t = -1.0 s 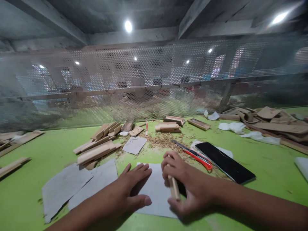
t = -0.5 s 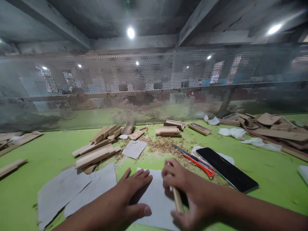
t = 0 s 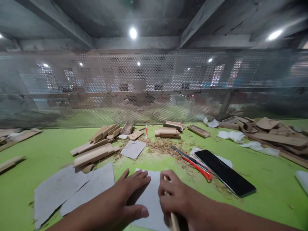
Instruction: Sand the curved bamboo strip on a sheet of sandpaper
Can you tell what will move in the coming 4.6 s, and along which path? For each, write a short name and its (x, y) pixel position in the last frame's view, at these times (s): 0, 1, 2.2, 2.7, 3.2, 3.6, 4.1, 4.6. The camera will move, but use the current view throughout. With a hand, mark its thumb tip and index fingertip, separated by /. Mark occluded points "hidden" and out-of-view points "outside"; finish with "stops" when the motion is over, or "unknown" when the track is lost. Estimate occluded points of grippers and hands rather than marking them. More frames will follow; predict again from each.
curved bamboo strip: (171, 209) (174, 208) (173, 177) (172, 192) (174, 221) (171, 175) (173, 176) (173, 190)
right hand: outside/(173, 210) outside/(168, 204) (170, 204)/(173, 191) (173, 221)/(171, 197) outside/(169, 206) (168, 202)/(172, 188) (173, 202)/(174, 191) (174, 214)/(173, 194)

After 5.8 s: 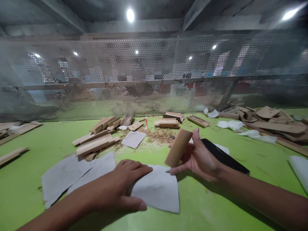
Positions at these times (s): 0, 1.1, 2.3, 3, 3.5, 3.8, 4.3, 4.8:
curved bamboo strip: (178, 148) (180, 142) (173, 154) (169, 180) (170, 189) (171, 152) (170, 153) (173, 161)
white sandpaper sheet: (155, 187) (151, 160) (155, 189) (154, 189) (154, 189) (155, 188) (154, 182) (154, 182)
left hand: (147, 208)/(155, 170) (144, 178)/(146, 162) (156, 204)/(155, 169) (151, 213)/(151, 168) (149, 212)/(152, 169) (154, 211)/(151, 169) (151, 188)/(147, 169) (146, 184)/(145, 175)
right hand: (191, 129)/(171, 143) (191, 127)/(175, 133) (182, 153)/(163, 156) (178, 205)/(175, 194) (177, 204)/(174, 195) (174, 151)/(164, 151) (179, 135)/(163, 148) (177, 166)/(169, 160)

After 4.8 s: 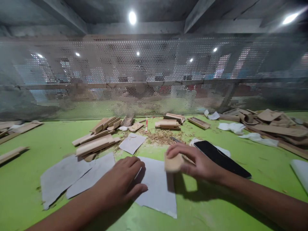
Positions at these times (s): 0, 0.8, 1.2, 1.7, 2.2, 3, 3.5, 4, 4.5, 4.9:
curved bamboo strip: (174, 162) (170, 174) (171, 192) (171, 173) (171, 173) (166, 197) (167, 196) (168, 194) (171, 204) (167, 201)
left hand: (145, 186)/(145, 176) (146, 188)/(152, 167) (146, 190)/(153, 168) (145, 189)/(152, 168) (146, 190)/(152, 169) (146, 191)/(152, 169) (146, 192)/(153, 170) (146, 192)/(153, 171) (146, 192)/(153, 169) (146, 191)/(151, 168)
right hand: (178, 168)/(169, 161) (174, 196)/(176, 187) (172, 201)/(179, 191) (172, 194)/(179, 189) (172, 196)/(178, 189) (174, 223)/(175, 208) (173, 221)/(173, 204) (174, 210)/(177, 202) (176, 217)/(180, 201) (172, 220)/(175, 202)

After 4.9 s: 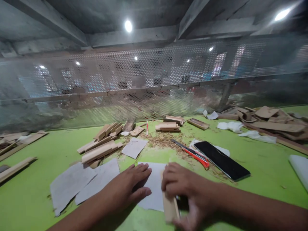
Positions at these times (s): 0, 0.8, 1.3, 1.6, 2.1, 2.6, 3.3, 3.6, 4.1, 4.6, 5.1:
curved bamboo strip: (170, 201) (178, 159) (183, 158) (183, 158) (182, 163) (186, 145) (185, 150) (178, 145) (174, 158) (169, 167) (167, 179)
white sandpaper sheet: (155, 187) (160, 184) (158, 188) (159, 188) (158, 189) (142, 150) (148, 159) (153, 172) (159, 184) (158, 186) (157, 188)
left hand: (150, 193)/(154, 171) (155, 193)/(157, 181) (162, 220)/(162, 183) (165, 222)/(160, 187) (166, 226)/(160, 188) (139, 165)/(143, 168) (145, 173)/(151, 174) (157, 205)/(158, 171) (156, 203)/(157, 170) (157, 204)/(155, 171) (156, 207)/(158, 172)
right hand: (175, 219)/(177, 201) (172, 151)/(170, 153) (175, 147)/(171, 153) (176, 146)/(173, 154) (173, 150)/(170, 158) (184, 135)/(175, 137) (181, 140)/(173, 143) (182, 141)/(178, 141) (170, 155)/(169, 151) (166, 189)/(166, 168) (166, 207)/(166, 184)

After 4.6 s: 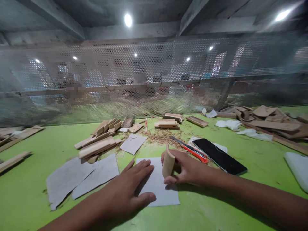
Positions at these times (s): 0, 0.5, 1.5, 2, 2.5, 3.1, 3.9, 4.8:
curved bamboo strip: (168, 162) (166, 175) (167, 154) (171, 151) (169, 164) (171, 157) (169, 157) (171, 151)
right hand: (164, 185)/(165, 164) (165, 202)/(165, 179) (163, 175)/(168, 162) (165, 170)/(168, 158) (164, 183)/(165, 166) (167, 177)/(168, 164) (164, 179)/(167, 164) (164, 167)/(166, 154)

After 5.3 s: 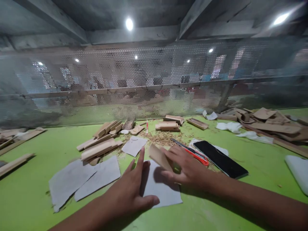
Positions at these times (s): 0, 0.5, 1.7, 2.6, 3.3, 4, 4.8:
curved bamboo strip: (161, 159) (164, 176) (160, 162) (166, 178) (165, 162) (162, 178) (164, 172)
white sandpaper sheet: (159, 184) (158, 185) (154, 183) (153, 183) (152, 180) (151, 187) (153, 185)
left hand: (154, 201)/(141, 149) (158, 200)/(158, 164) (155, 197)/(142, 149) (153, 205)/(152, 166) (153, 203)/(151, 167) (153, 208)/(153, 168) (152, 208)/(153, 168)
right hand: (163, 173)/(159, 150) (181, 163)/(179, 151) (160, 185)/(156, 165) (163, 195)/(162, 173) (161, 187)/(160, 168) (161, 187)/(160, 169) (162, 190)/(160, 173)

